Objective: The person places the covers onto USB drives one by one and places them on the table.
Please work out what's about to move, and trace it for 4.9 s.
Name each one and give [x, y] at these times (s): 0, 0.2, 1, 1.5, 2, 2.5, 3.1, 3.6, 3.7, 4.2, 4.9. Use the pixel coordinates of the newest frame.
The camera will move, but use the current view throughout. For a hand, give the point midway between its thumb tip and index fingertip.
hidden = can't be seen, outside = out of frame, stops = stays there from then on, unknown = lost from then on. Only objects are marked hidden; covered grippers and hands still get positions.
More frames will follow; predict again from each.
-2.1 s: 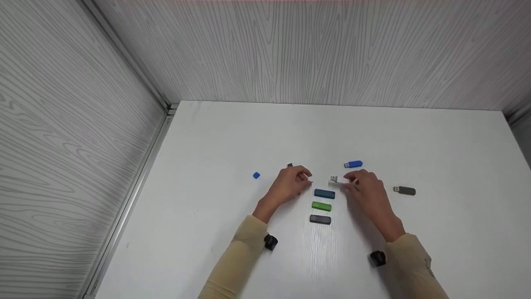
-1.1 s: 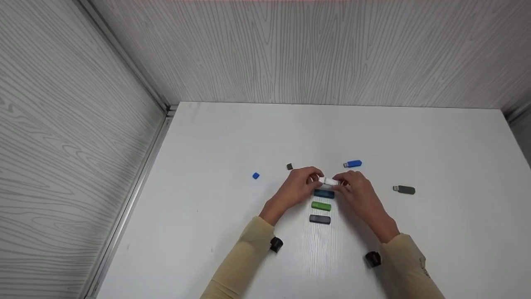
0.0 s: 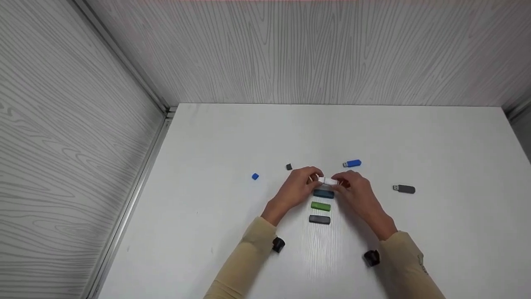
bright blue USB drive: [353, 164] [353, 164] [353, 164] [353, 164] [353, 164] [353, 164] [352, 165] [352, 168] [350, 169] [328, 175] [316, 186]
bright blue USB cap: [255, 176] [255, 176] [255, 176] [255, 176] [255, 176] [254, 176] [256, 178] [260, 179] [263, 181] [286, 184] [302, 185]
left hand: [319, 176] [318, 176] [315, 177] [294, 171] [254, 165] [252, 172] [252, 174] [258, 175] [261, 176] [283, 180] [299, 182]
right hand: [330, 178] [329, 178] [328, 179] [339, 173] [353, 163] [353, 158] [352, 162] [353, 166] [350, 166] [328, 173] [315, 183]

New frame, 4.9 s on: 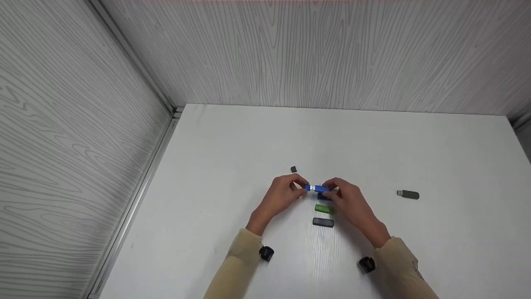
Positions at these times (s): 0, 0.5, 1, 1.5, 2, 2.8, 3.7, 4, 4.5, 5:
bright blue USB drive: [320, 189] [320, 192] [326, 188] [334, 173] stops
bright blue USB cap: [307, 188] [310, 191] [317, 187] [326, 172] stops
dark gray USB drive: [409, 194] [409, 194] [409, 194] [409, 194] [409, 194] [409, 194] [410, 193] [401, 191] [366, 200] [345, 207]
dark gray USB cap: [294, 169] [294, 169] [294, 169] [294, 169] [294, 169] [294, 169] [294, 170] [296, 172] [314, 188] [331, 201]
left hand: [304, 185] [307, 187] [313, 182] [323, 168] [320, 168] [289, 159] [290, 166] [292, 169] [312, 185] [329, 196]
right hand: [320, 186] [318, 190] [323, 185] [334, 169] [333, 171] [367, 168] [407, 191] [399, 189] [364, 196] [343, 202]

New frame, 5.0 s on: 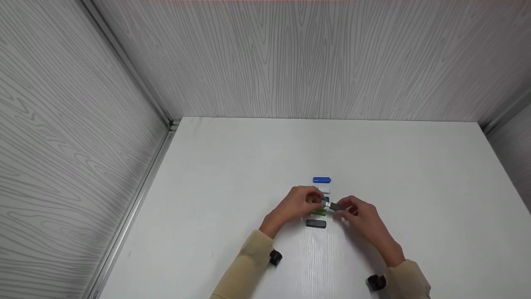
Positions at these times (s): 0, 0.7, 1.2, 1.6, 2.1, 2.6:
dark gray USB drive: [335, 207] [335, 209] [332, 211] [332, 208] [324, 175] [325, 168]
dark gray USB cap: [322, 203] [321, 205] [323, 208] [323, 206] [314, 173] [316, 165]
left hand: [320, 199] [319, 199] [319, 205] [320, 204] [316, 172] [317, 163]
right hand: [334, 204] [333, 206] [328, 208] [328, 206] [350, 215] [351, 223]

